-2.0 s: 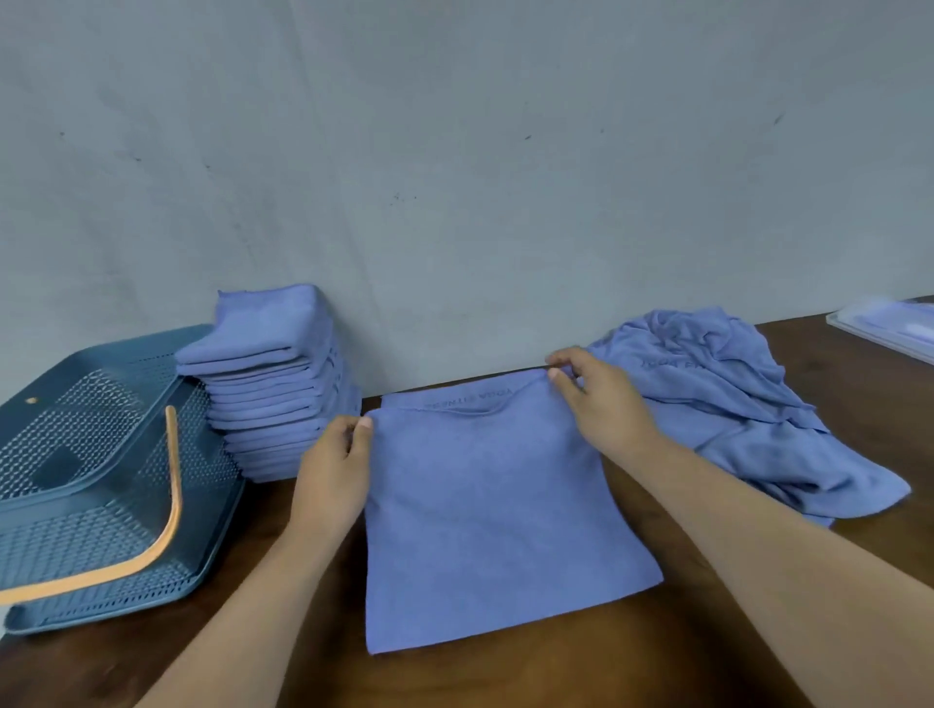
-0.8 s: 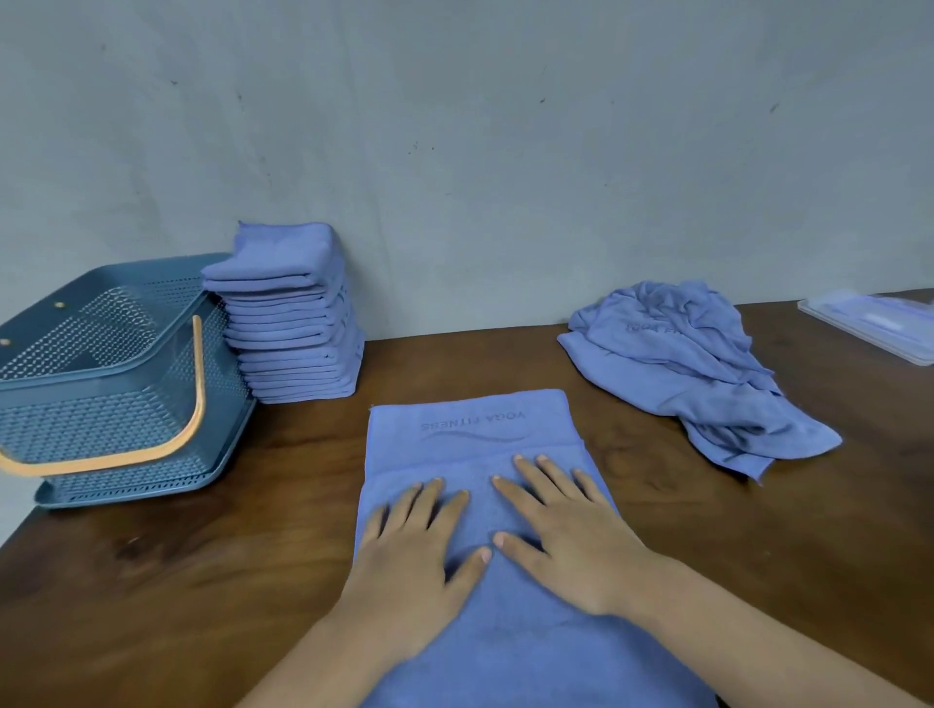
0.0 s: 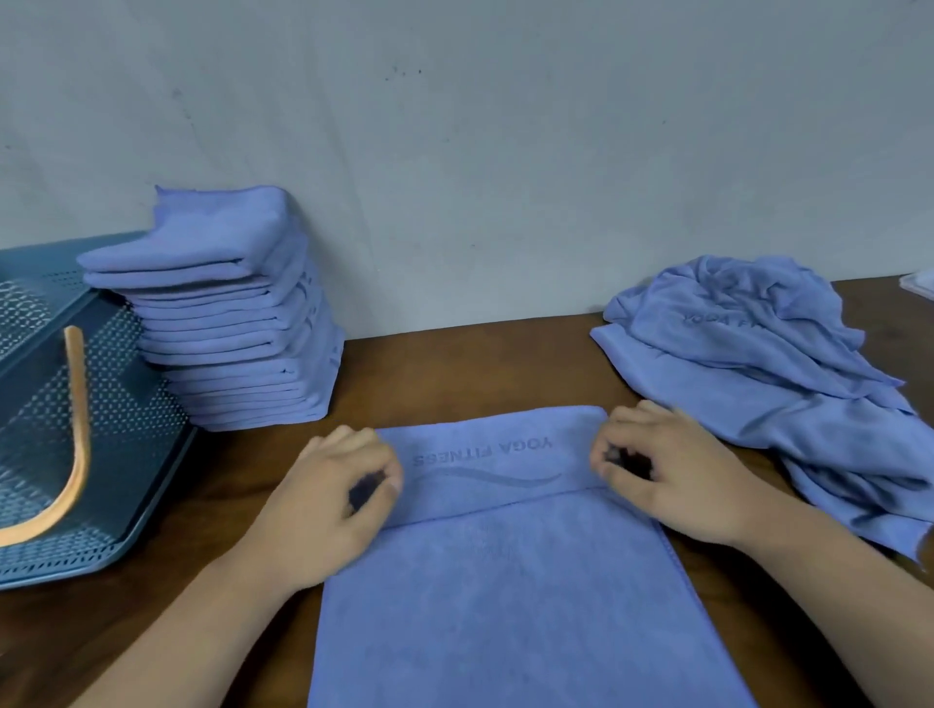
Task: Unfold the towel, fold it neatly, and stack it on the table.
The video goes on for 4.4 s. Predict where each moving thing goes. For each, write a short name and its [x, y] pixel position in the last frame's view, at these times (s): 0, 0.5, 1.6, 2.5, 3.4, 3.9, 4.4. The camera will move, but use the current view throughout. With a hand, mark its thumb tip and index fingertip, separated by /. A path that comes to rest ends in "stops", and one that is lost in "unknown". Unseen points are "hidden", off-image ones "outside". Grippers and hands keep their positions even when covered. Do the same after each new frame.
blue towel: [511, 569] [517, 577] [509, 555] [501, 546] [500, 574] [509, 596] [503, 599]
left hand: [396, 478]/[397, 495] [394, 521]/[391, 521] [354, 459]/[367, 463] [347, 438]/[368, 414] [351, 427]/[342, 407] [347, 507]/[333, 535] [325, 542]/[305, 568]
right hand: [600, 467]/[601, 471] [622, 490]/[634, 485] [613, 386]/[579, 389] [589, 407]/[569, 396] [524, 452]/[510, 403] stops

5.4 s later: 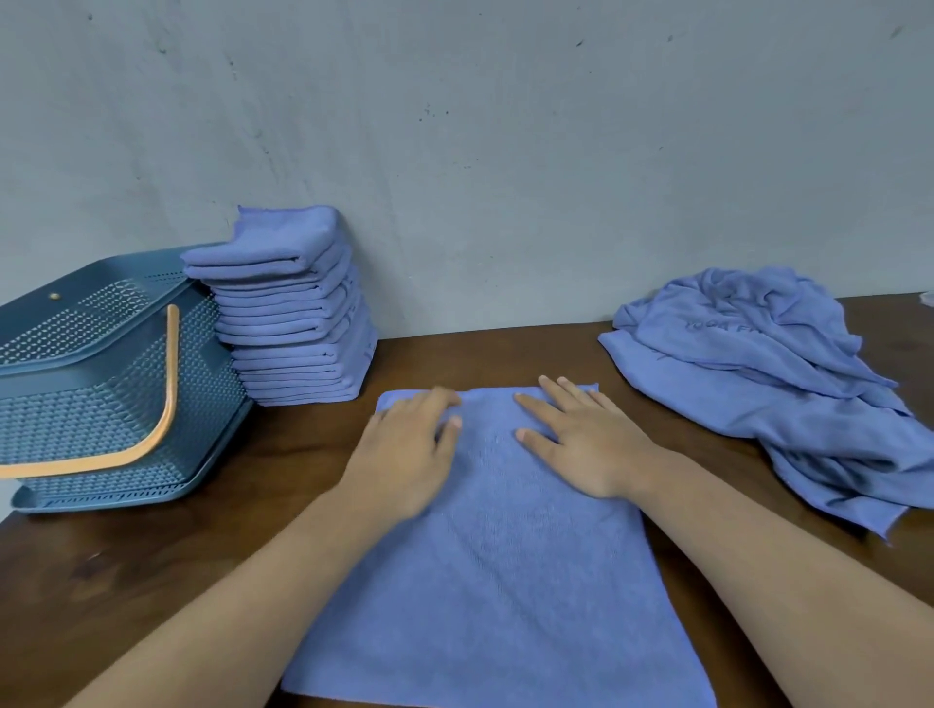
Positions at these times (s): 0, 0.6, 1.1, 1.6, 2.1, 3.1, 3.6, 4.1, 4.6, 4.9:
blue towel: [499, 547] [503, 544] [503, 540] [485, 539] [475, 534] [470, 539] [472, 535] [480, 531] [477, 545] [477, 561]
left hand: [447, 411]/[452, 396] [477, 456]/[465, 406] [440, 429]/[416, 392] [458, 445]/[447, 404] [426, 556]/[420, 485] outside/[505, 691] [514, 671]/[498, 673] [445, 665]/[448, 657] [311, 648]/[338, 634] [301, 656]/[331, 638]
right hand: [522, 426]/[518, 388] [515, 428]/[519, 389] [524, 421]/[522, 398] [522, 539]/[522, 462] [522, 541]/[526, 467] [584, 662]/[564, 650] [563, 699]/[561, 690] [630, 672]/[602, 634] [679, 639]/[639, 617] [684, 660]/[652, 652]

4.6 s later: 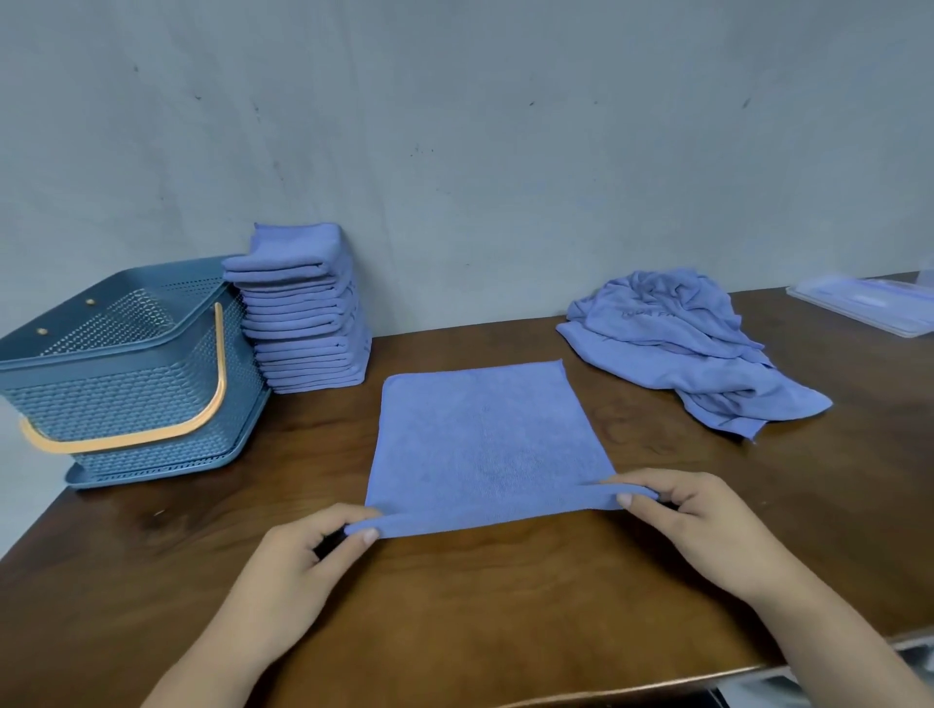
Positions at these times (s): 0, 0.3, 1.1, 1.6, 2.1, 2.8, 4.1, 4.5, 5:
blue towel: [487, 453] [490, 460] [489, 416] [487, 420] [485, 417] [487, 412] [494, 429] stops
left hand: [375, 532]/[395, 519] [372, 532]/[392, 518] [407, 392]/[409, 371] [400, 390]/[412, 371] [402, 393]/[405, 363] [462, 419]/[443, 375] [489, 440]/[475, 389] stops
right hand: [621, 493]/[597, 483] [625, 500]/[605, 497] [556, 381]/[554, 356] [564, 388]/[548, 360] [559, 384]/[554, 351] [510, 421]/[515, 373] [540, 394]/[538, 374] [554, 398]/[562, 398] [555, 385]/[547, 375]

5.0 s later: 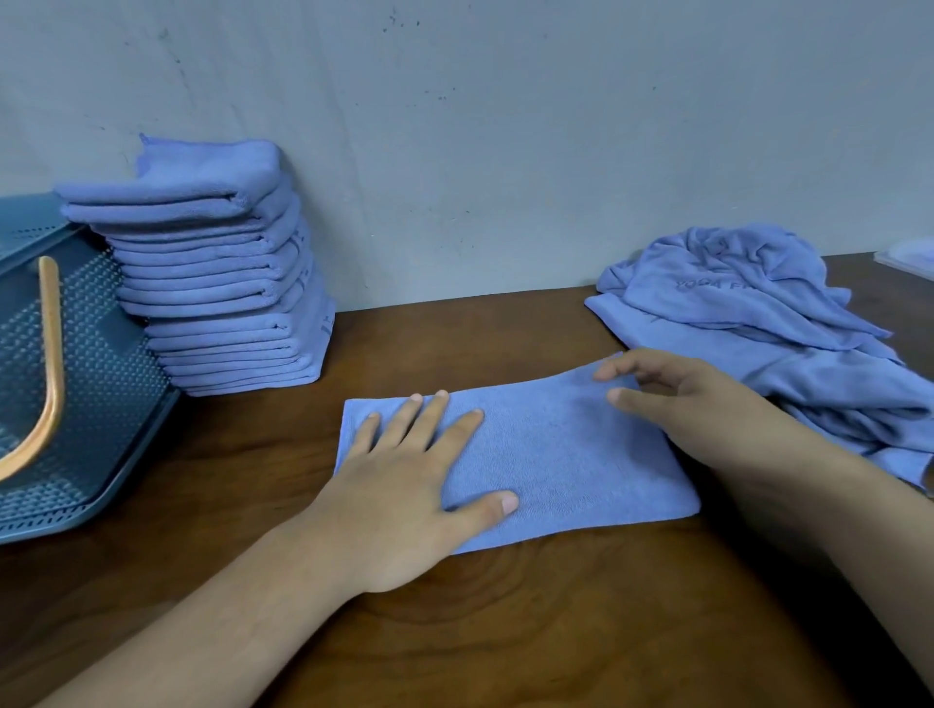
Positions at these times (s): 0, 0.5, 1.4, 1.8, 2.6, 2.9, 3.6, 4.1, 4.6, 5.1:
blue towel: [522, 460] [524, 456] [501, 467] [418, 467] [400, 474] [401, 476] [392, 472] [392, 473] [407, 473] [408, 468]
left hand: [510, 493]/[483, 402] [513, 494]/[481, 399] [379, 492]/[377, 428] [348, 472]/[338, 396] [320, 440]/[326, 383] [329, 453]/[330, 465] [338, 447]/[316, 484] [341, 427]/[353, 383] [409, 476]/[392, 396] [352, 479]/[343, 417]
right hand: [608, 393]/[595, 377] [583, 472]/[578, 367] [586, 437]/[573, 359] [418, 415]/[405, 344] [475, 407]/[449, 394] [438, 463]/[430, 428] [399, 497]/[411, 415] [399, 494]/[415, 404] [447, 454]/[445, 397] [442, 429]/[465, 414]

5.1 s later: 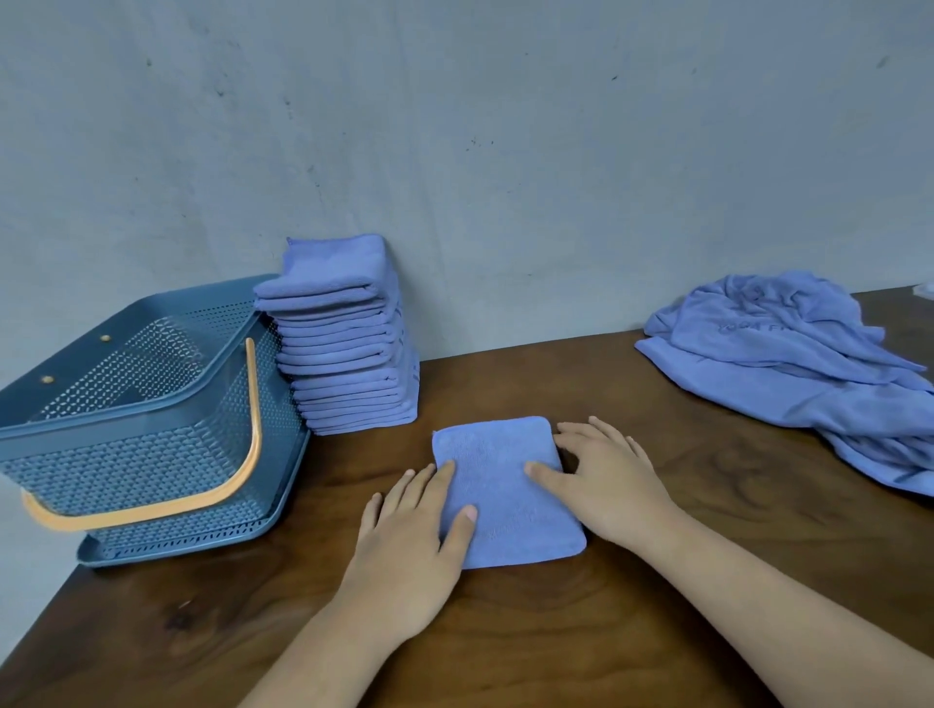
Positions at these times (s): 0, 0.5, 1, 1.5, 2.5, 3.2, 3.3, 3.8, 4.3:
blue towel: [506, 491] [507, 478] [493, 485] [414, 469] [321, 247] [313, 264] [313, 269] [318, 260] [318, 260]
left hand: [467, 498]/[451, 450] [456, 474]/[417, 428] [433, 447]/[443, 430] [300, 426]/[340, 438] [308, 426]/[340, 427] [335, 432]/[356, 429] [337, 433]/[359, 429] [373, 442]/[391, 442] [490, 481]/[492, 489]
right hand: [531, 459]/[543, 447] [527, 446]/[530, 418] [516, 455]/[500, 425] [437, 397]/[424, 381] [346, 248]/[347, 258] [290, 266]/[307, 250] [289, 268]/[305, 253] [358, 281]/[359, 272] [674, 420]/[673, 394]

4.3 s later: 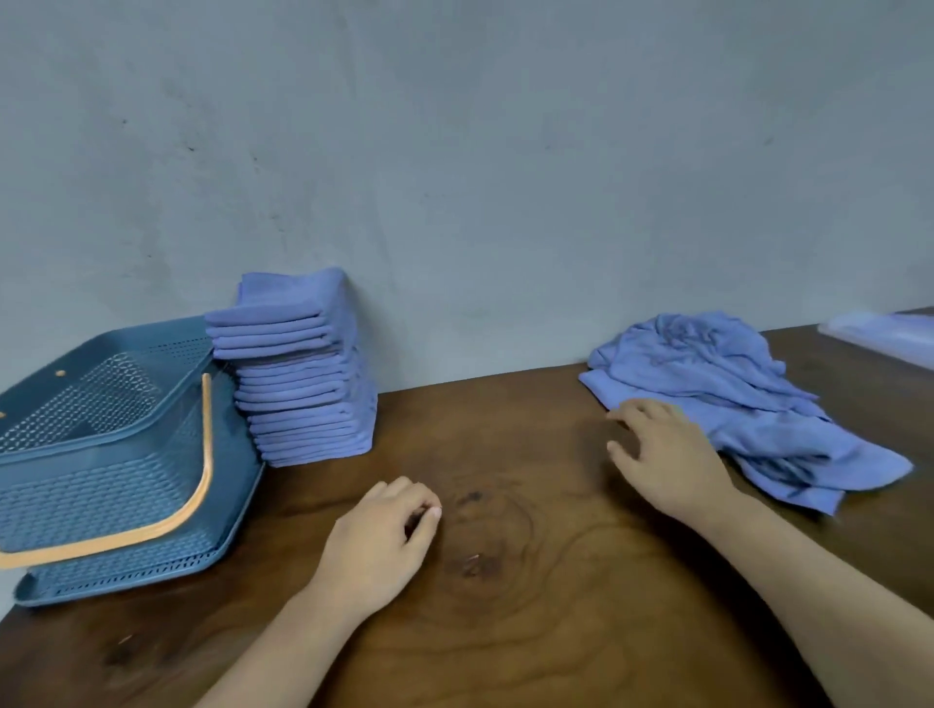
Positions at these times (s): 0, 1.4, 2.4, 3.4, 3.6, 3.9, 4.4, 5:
blue towel: hidden [688, 340] [533, 501] [543, 514] [534, 495] [530, 489] [519, 448] [556, 451]
left hand: [436, 506]/[438, 514] [526, 457]/[530, 455] [470, 415]/[484, 419] [457, 397]/[431, 372] [471, 428]/[457, 400] [495, 436]/[474, 454] [463, 404]/[471, 425] [476, 407]/[483, 402]
right hand: [605, 447]/[606, 423] [640, 352]/[646, 355] [545, 495]/[542, 520] [594, 397]/[608, 358] [586, 444]/[577, 419] [556, 543]/[559, 513] [569, 477]/[573, 461] [564, 445]/[541, 441]

